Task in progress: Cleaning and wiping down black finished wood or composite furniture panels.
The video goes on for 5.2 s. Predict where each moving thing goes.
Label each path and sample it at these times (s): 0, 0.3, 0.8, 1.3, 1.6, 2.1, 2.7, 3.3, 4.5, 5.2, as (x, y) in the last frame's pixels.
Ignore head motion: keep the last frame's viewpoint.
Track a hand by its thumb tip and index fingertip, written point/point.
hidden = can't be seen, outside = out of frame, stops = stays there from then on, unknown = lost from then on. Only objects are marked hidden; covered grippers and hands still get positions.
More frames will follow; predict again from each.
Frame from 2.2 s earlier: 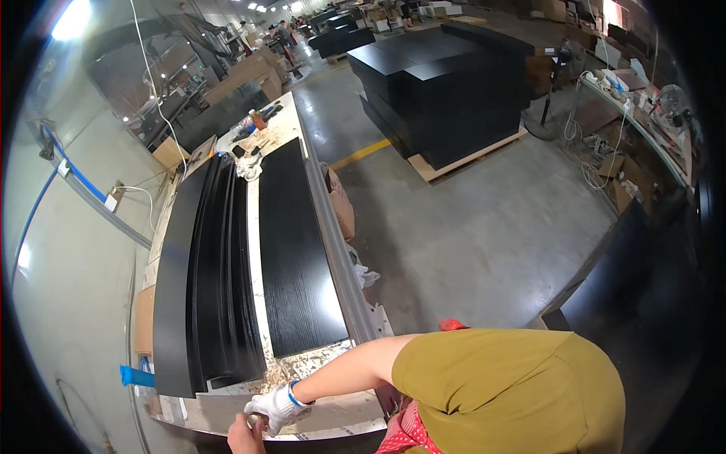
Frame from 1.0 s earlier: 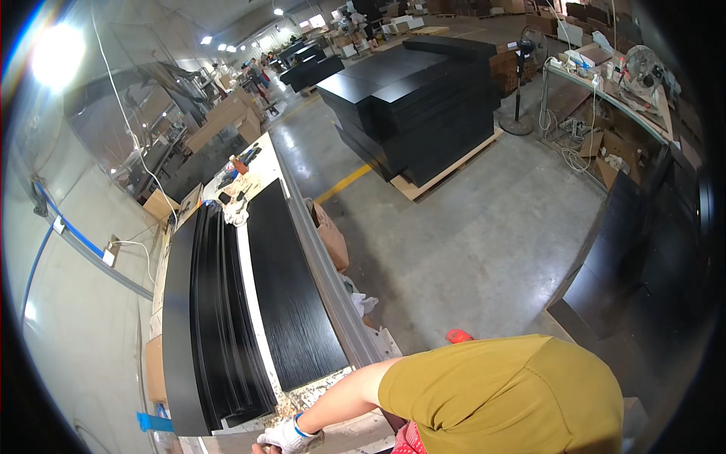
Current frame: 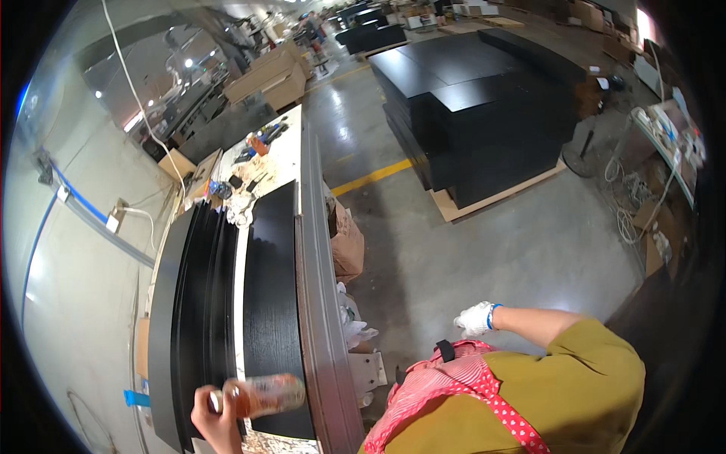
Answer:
tea bottle with white cap and label: (261, 395) (272, 296) (272, 199) (276, 149) (274, 141) stops
white wiping rag: (239, 208) (239, 208) (239, 208) (239, 208) (239, 208) (239, 208) (242, 195) (275, 176) (271, 160) (271, 162)
small black sanding block: hidden (256, 184) (256, 184) (256, 184) (256, 184) (256, 184) (256, 184) (256, 184) (254, 166) (260, 170)
long black wood-grain panel: (272, 301) (272, 301) (272, 301) (272, 301) (272, 301) (272, 301) (272, 301) (272, 301) (292, 277) (279, 265)
left hand: (225, 391)/(215, 390) (246, 288)/(237, 285) (264, 191)/(257, 188) (269, 138)/(262, 139) (268, 132)/(262, 134) (266, 147)/(254, 146) (244, 206)/(242, 206) (292, 177)/(278, 173) (275, 219)/(266, 217) (258, 172)/(244, 174)
right hand: (466, 340)/(463, 329) (472, 319)/(471, 312) (420, 251)/(425, 246) (361, 192)/(364, 194) (360, 164)/(362, 166) (339, 164)/(337, 165) (278, 178)/(277, 178) (272, 170)/(269, 179) (256, 162)/(254, 176) (263, 162)/(262, 175)

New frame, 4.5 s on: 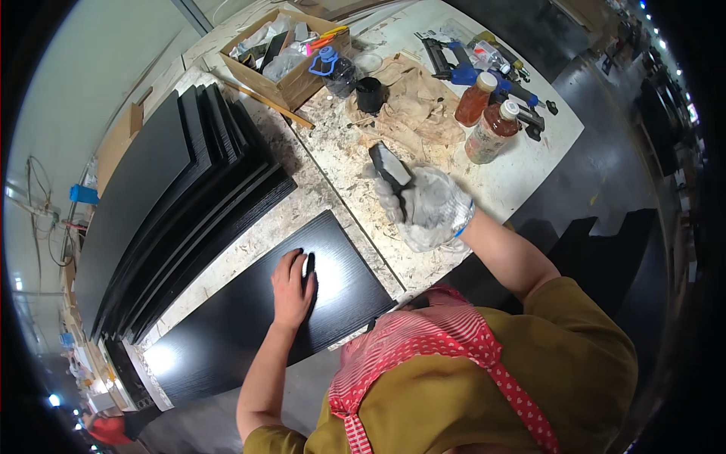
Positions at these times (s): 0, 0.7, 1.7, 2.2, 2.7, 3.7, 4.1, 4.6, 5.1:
white wiping rag: (417, 225) (416, 220) (434, 222) (427, 220) (428, 211) (447, 175) (436, 173) stops
small black sanding block: (390, 167) (386, 195) (360, 202) (387, 202) (401, 176) (424, 145) (416, 131) (398, 101) (387, 93)
long black wood-grain panel: (267, 309) (309, 250) stops
left hand: (311, 271)/(305, 252) (371, 205)/(351, 166) (338, 200)/(363, 195) (365, 202)/(383, 197) (408, 192)/(380, 172) (352, 87)/(339, 91) (362, 80)/(355, 80) (339, 76)/(339, 84) (342, 90)/(342, 95)
right hand: (405, 163)/(372, 171) (412, 188)/(382, 196) (420, 196)/(401, 187) (405, 205)/(390, 188) (411, 176)/(392, 168) (437, 136)/(419, 143) (426, 128)/(415, 127) (407, 91)/(396, 96) (401, 85)/(384, 90)

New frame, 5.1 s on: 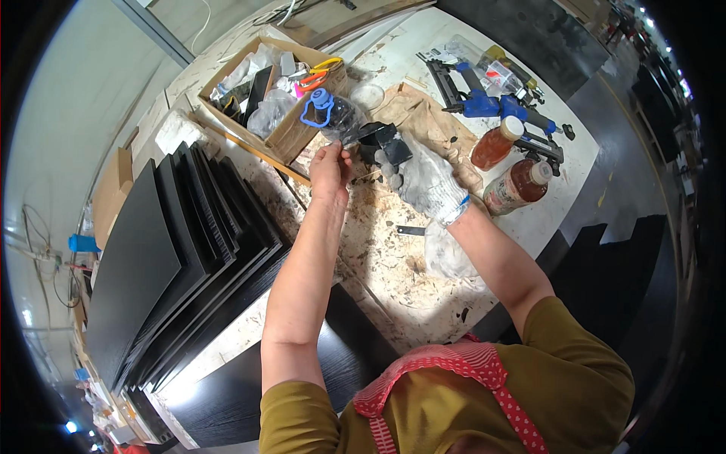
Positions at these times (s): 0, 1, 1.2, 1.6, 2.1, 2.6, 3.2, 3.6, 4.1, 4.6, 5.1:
small black sanding block: (392, 145) (395, 158) (387, 157) (397, 123) (388, 126) (398, 142) (403, 148) (408, 156) (410, 166) (370, 266) (348, 268)
left hand: (339, 141)/(339, 147) (335, 150)/(335, 160) (337, 150)/(337, 160) (331, 137)/(332, 149) (342, 131)/(342, 142) (335, 131)/(336, 142) (333, 142)/(335, 151) (349, 138)/(347, 146) (358, 143)/(350, 137) (294, 343)/(283, 328) (296, 348)/(282, 332)
right hand: (408, 133)/(388, 140) (404, 142)/(387, 148) (402, 142)/(386, 150) (392, 129)/(394, 123) (382, 134)/(389, 128) (407, 131)/(389, 138) (416, 138)/(398, 144) (426, 142)/(402, 151) (431, 154)/(404, 156) (369, 283)/(362, 250) (351, 281)/(337, 259)

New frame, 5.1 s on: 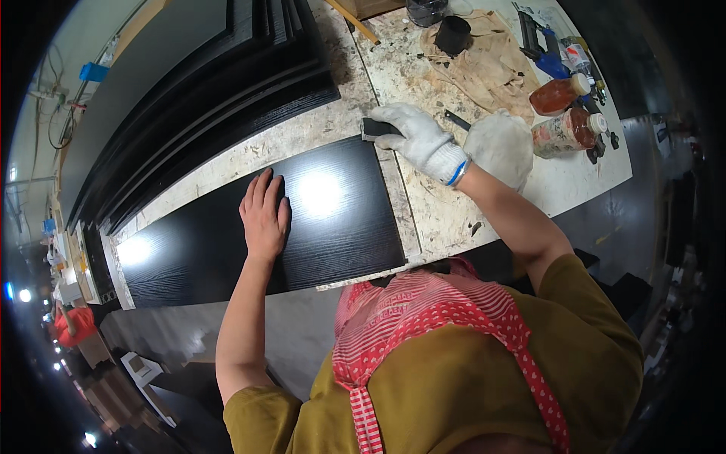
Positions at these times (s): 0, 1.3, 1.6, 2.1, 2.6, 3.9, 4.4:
white wiping rag: (500, 149) (500, 149) (497, 164) (301, 174) (335, 232) (156, 226) (162, 224)
small black sanding block: (381, 128) (486, 298) (489, 298) (480, 256) (532, 274) (387, 275) (267, 294)
left hand: (284, 202)/(277, 178) (507, 185)/(511, 130) (488, 141)/(483, 115) (293, 163)/(288, 136) (316, 217)/(311, 181) (153, 222)/(145, 203) (162, 217)/(151, 197)
right hand: (379, 143)/(374, 116) (489, 306)/(488, 293) (493, 302)/(491, 290) (480, 271)/(485, 251) (534, 280)/(534, 269) (374, 277)/(397, 267) (266, 297)/(270, 287)

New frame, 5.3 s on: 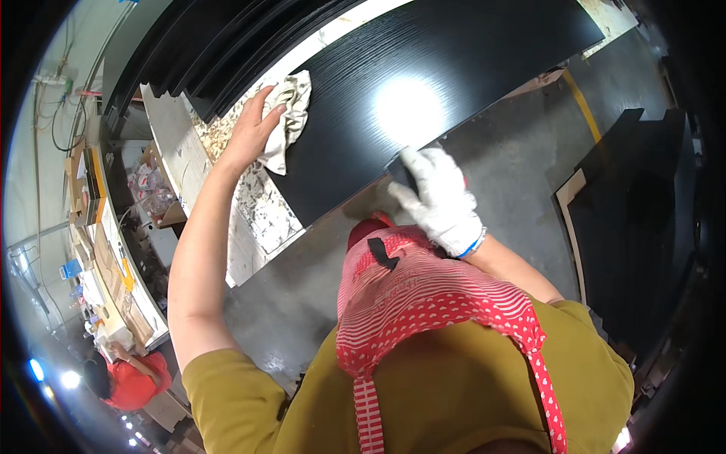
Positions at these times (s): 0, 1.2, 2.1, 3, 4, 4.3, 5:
white wiping rag: (287, 116) (405, 154) (392, 141) (347, 164) (363, 47) (220, 246) (360, 149)
small black sanding block: (400, 173) (288, 216) (281, 76) outside hidden hidden hidden
left hand: (282, 107)/(271, 88) (404, 129)/(383, 113) (399, 143)/(380, 112) (349, 163)/(325, 141) (349, 48)/(334, 38) (191, 233)/(192, 245) (371, 138)/(352, 136)
right hand: (400, 190)/(405, 152) (293, 211)/(287, 209) (280, 81)/(290, 67) outside outside outside outside

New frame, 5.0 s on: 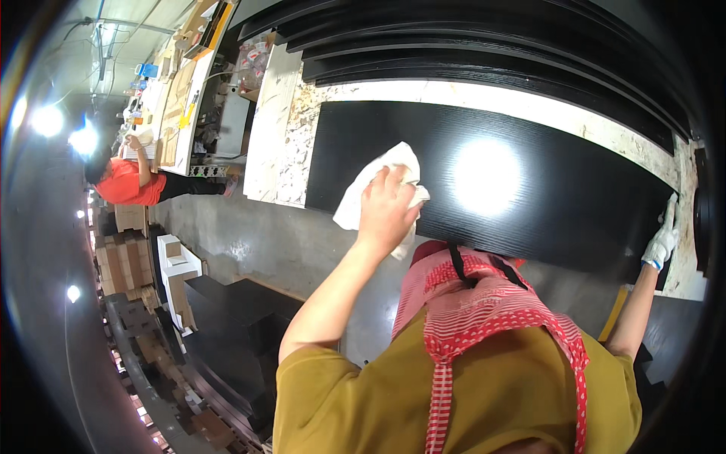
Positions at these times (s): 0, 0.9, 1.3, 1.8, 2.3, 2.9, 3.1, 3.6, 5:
white wiping rag: (380, 191) (334, 144) (323, 134) (321, 136) (330, 135) (351, 131) (361, 140) (350, 141) (631, 224)
long black wood-grain panel: (490, 182) (490, 182) (488, 190) (489, 186) (496, 185) (503, 185) (501, 188) (492, 184) (604, 202)
left hand: (392, 190)/(382, 178) (334, 114)/(323, 109) (328, 112)/(312, 104) (325, 115)/(313, 107) (342, 110)/(311, 103) (360, 104)/(350, 99) (363, 109)/(354, 106) (359, 110)/(349, 107) (617, 243)/(624, 231)
right hand: (671, 208)/(673, 197) (671, 213)/(674, 202) (670, 216)/(674, 202) (669, 211)/(673, 199) (667, 205)/(672, 197) (669, 206)/(673, 195) (668, 209)/(672, 198) (669, 205)/(672, 194) (677, 320)/(679, 308)

